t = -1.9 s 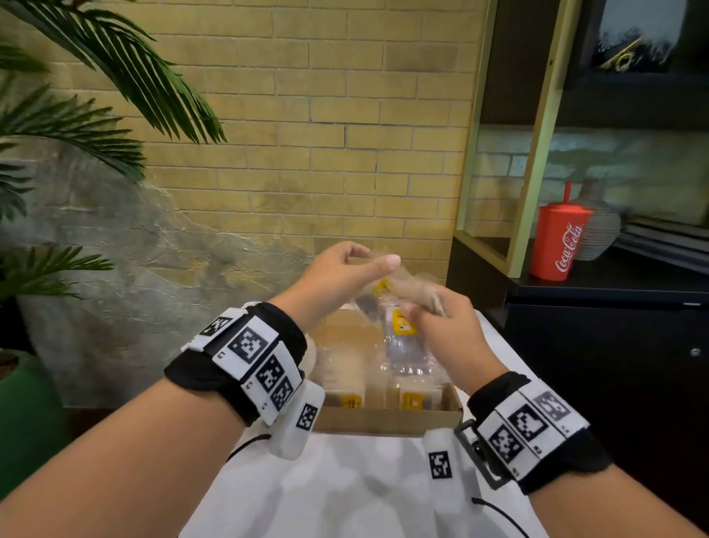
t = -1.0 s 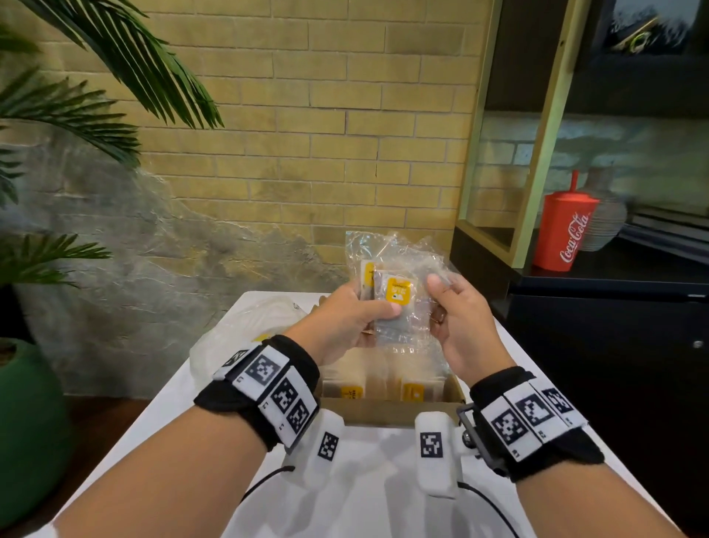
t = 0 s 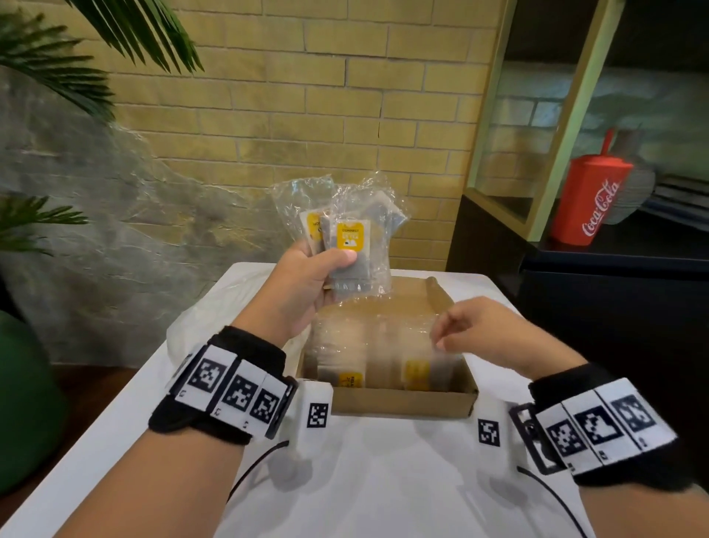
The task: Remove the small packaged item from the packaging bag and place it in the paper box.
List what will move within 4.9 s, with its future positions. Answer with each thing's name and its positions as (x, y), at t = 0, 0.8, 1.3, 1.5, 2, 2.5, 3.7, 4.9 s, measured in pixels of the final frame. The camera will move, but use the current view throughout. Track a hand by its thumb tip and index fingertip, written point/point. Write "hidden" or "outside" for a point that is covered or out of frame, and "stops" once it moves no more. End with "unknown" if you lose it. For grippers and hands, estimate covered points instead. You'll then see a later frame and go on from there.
bunch of clear packets with yellow labels: (343, 235) (368, 252) (372, 253) (372, 254) (470, 216) (453, 222) (353, 241) (373, 255)
clear packet with yellow label: hidden hidden hidden hidden (366, 337) (346, 369) stops
clear packet with yellow label: hidden hidden hidden hidden hidden hidden (428, 234) (430, 276)
left hand: (354, 252)/(357, 238) (380, 269)/(382, 258) (379, 263)/(392, 266) (380, 264)/(398, 267) (354, 330)/(356, 334) (329, 353)/(346, 360) (359, 273)/(365, 249) (379, 291)/(377, 256)
right hand: (434, 344)/(428, 341) (362, 268)/(375, 253) (370, 272)/(372, 272) (369, 262)/(370, 273) (455, 229)/(450, 220) (437, 231)/(431, 230) (407, 259)/(416, 238) (448, 272)/(420, 260)

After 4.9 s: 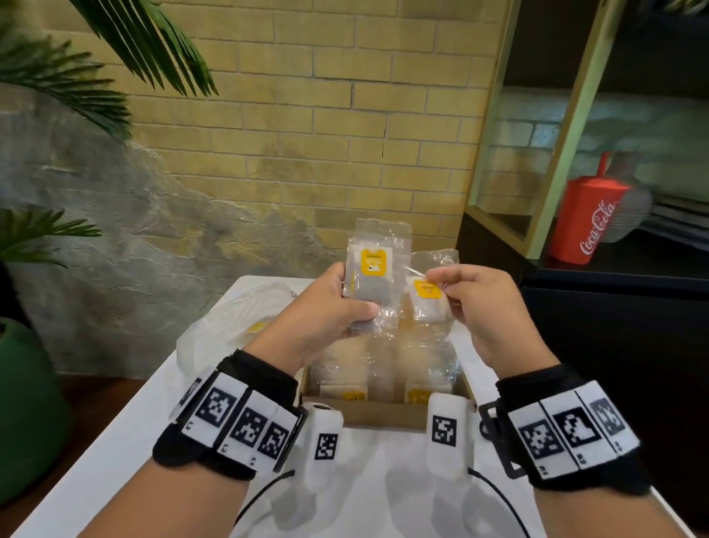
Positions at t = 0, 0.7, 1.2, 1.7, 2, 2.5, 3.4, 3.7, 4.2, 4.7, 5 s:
bunch of clear packets with yellow labels: (376, 272) (428, 389) (450, 394) (399, 400) (396, 391) (350, 338) (394, 396) (391, 430) (400, 405) (389, 312) (370, 303)
left hand: (381, 306)/(379, 273) (425, 437)/(423, 379) (400, 417)/(410, 404) (391, 407)/(378, 400) (408, 403)/(386, 390) (340, 331)/(340, 334) (389, 440)/(406, 403) (369, 455)/(373, 430) (396, 436)/(381, 431) (412, 330)/(417, 337) (392, 324)/(398, 326)
right hand: (447, 289)/(420, 277) (432, 399)/(413, 374) (498, 408)/(496, 359) (499, 321)/(477, 324) (410, 386)/(426, 373) (465, 344)/(454, 317) (407, 409)/(393, 369) (409, 451)/(390, 426) (402, 426)/(402, 418) (393, 344)/(401, 321) (407, 331)/(405, 318)

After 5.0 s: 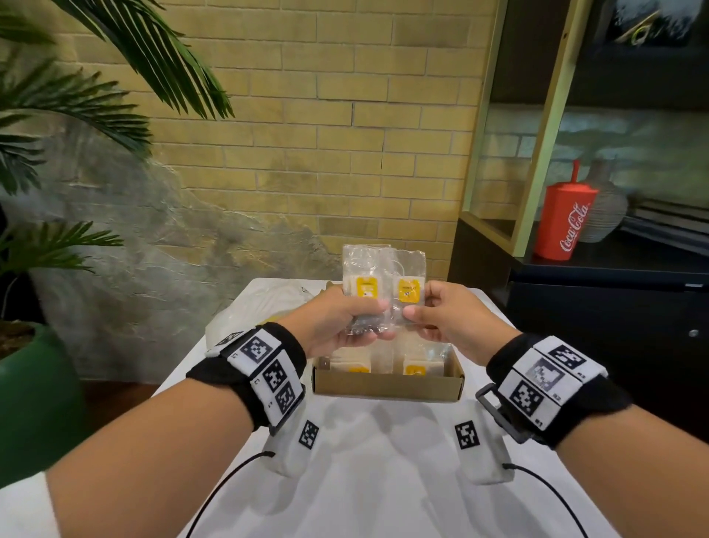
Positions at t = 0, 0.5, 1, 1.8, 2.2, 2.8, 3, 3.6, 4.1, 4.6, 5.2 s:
bunch of clear packets with yellow labels: (371, 288) (339, 286) (366, 284) (397, 276) (406, 275) (434, 271) (435, 270) (432, 273) (423, 297) (429, 293) (410, 299)
left hand: (390, 304)/(395, 306) (357, 299)/(360, 301) (387, 301)/(383, 302) (383, 287)/(393, 281) (366, 300)/(361, 290) (351, 359)/(354, 358) (342, 354)/(348, 352) (352, 353)/(353, 362) (371, 368)/(377, 332) (363, 359)/(359, 359) (375, 380)/(375, 320)
right hand: (403, 310)/(401, 301) (428, 358)/(419, 365) (370, 307)/(387, 278) (398, 299)/(399, 285) (402, 299)/(399, 286) (428, 294)/(424, 277) (428, 294)/(424, 276) (428, 296)/(425, 281) (420, 313)/(414, 306) (427, 309)/(420, 300) (411, 313)/(405, 307)

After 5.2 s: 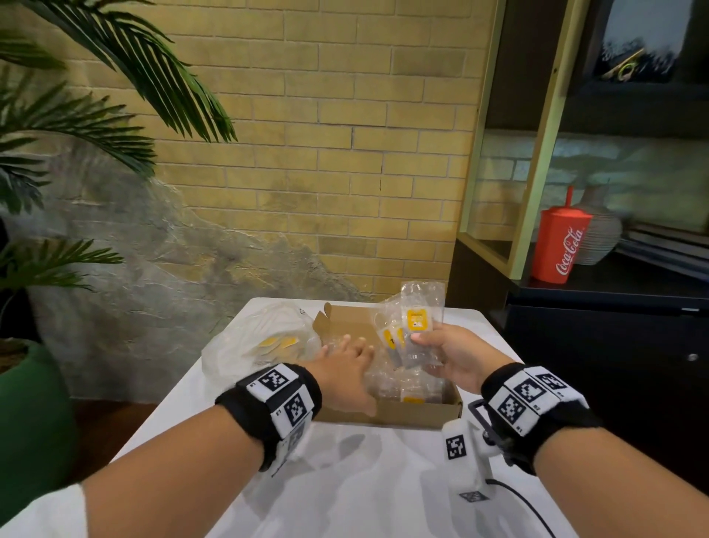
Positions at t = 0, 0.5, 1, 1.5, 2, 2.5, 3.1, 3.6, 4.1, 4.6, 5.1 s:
bunch of clear packets with yellow labels: (408, 324) (442, 326) (406, 378) (411, 381) (398, 310) (357, 310) (362, 349) (368, 334) (374, 322) (355, 377) hidden
left hand: (372, 407)/(373, 344) (349, 371)/(360, 364) (351, 412)/(341, 418) (347, 406)/(338, 407) (393, 339)/(395, 340) (360, 336)/(356, 329) (357, 370)/(356, 363) (367, 361)/(354, 355) (363, 337)/(361, 345) (338, 366)/(341, 372) (367, 374)/(373, 334)
right hand: (408, 338)/(403, 332) (444, 340)/(436, 334) (411, 396)/(402, 391) (421, 396)/(411, 395) (398, 332)/(387, 323) (428, 381)/(413, 385) (441, 390)/(430, 390) (403, 367)/(409, 351) (418, 333)/(415, 333) (434, 378)/(418, 387) (403, 389)/(400, 342)

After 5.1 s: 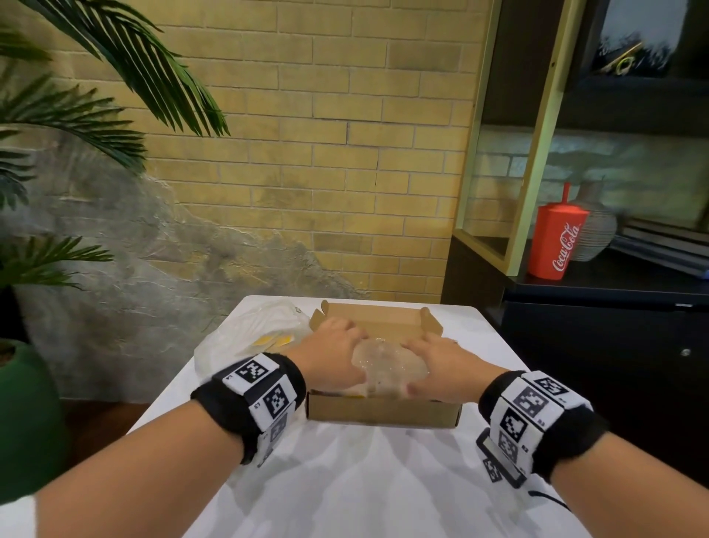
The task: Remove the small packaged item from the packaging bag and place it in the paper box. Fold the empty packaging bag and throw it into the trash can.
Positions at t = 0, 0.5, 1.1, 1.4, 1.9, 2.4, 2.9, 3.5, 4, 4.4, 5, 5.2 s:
translucent white plastic bag: (251, 336) (251, 336) (251, 336) (251, 336) (251, 336) (251, 336) (251, 336) (277, 363) (272, 347) (253, 314) (277, 281) (301, 273)
left hand: (364, 373)/(369, 332) (379, 410)/(363, 341) (341, 396)/(351, 336) (336, 391)/(351, 329) (323, 392)/(345, 327) (352, 419)/(358, 339) (370, 401)/(351, 334) (292, 319)/(294, 325) (251, 355)/(247, 353) (236, 275)/(231, 270) (251, 235)/(258, 162) (263, 222)/(284, 149)
right hand: (400, 387)/(397, 340) (384, 417)/(392, 348) (414, 395)/(397, 342) (420, 398)/(400, 339) (422, 395)/(403, 333) (404, 418)/(398, 346) (391, 387)/(401, 343) (376, 368)/(389, 330) (356, 364)/(366, 337) (356, 351)/(360, 332) (340, 337)/(329, 328) (321, 335)/(310, 320)

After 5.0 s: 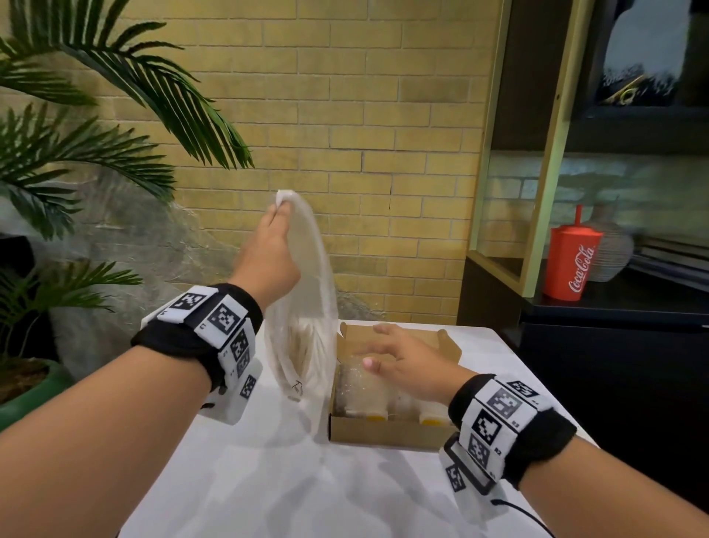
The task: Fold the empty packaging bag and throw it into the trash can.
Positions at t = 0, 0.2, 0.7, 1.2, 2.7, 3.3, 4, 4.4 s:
translucent white plastic bag: (302, 305) (325, 298) (364, 291) (358, 278) (316, 303) stops
clear packet with grey contents and yellow label: hidden hidden hidden hidden (405, 294) (381, 320) (363, 320) (368, 315)
left hand: (278, 262)/(285, 195) (289, 250)/(309, 184) (321, 233)/(330, 208) (311, 252)/(324, 185) (370, 281)/(389, 328) (386, 330)/(384, 309) (369, 330)/(370, 312) (371, 325)/(372, 307)
right hand: (361, 359)/(350, 349) (343, 356)/(332, 342) (353, 337)/(396, 350) (381, 323)/(392, 334) (431, 301)/(422, 303) (403, 418)/(403, 360) (409, 430)/(393, 355) (383, 421)/(394, 349)

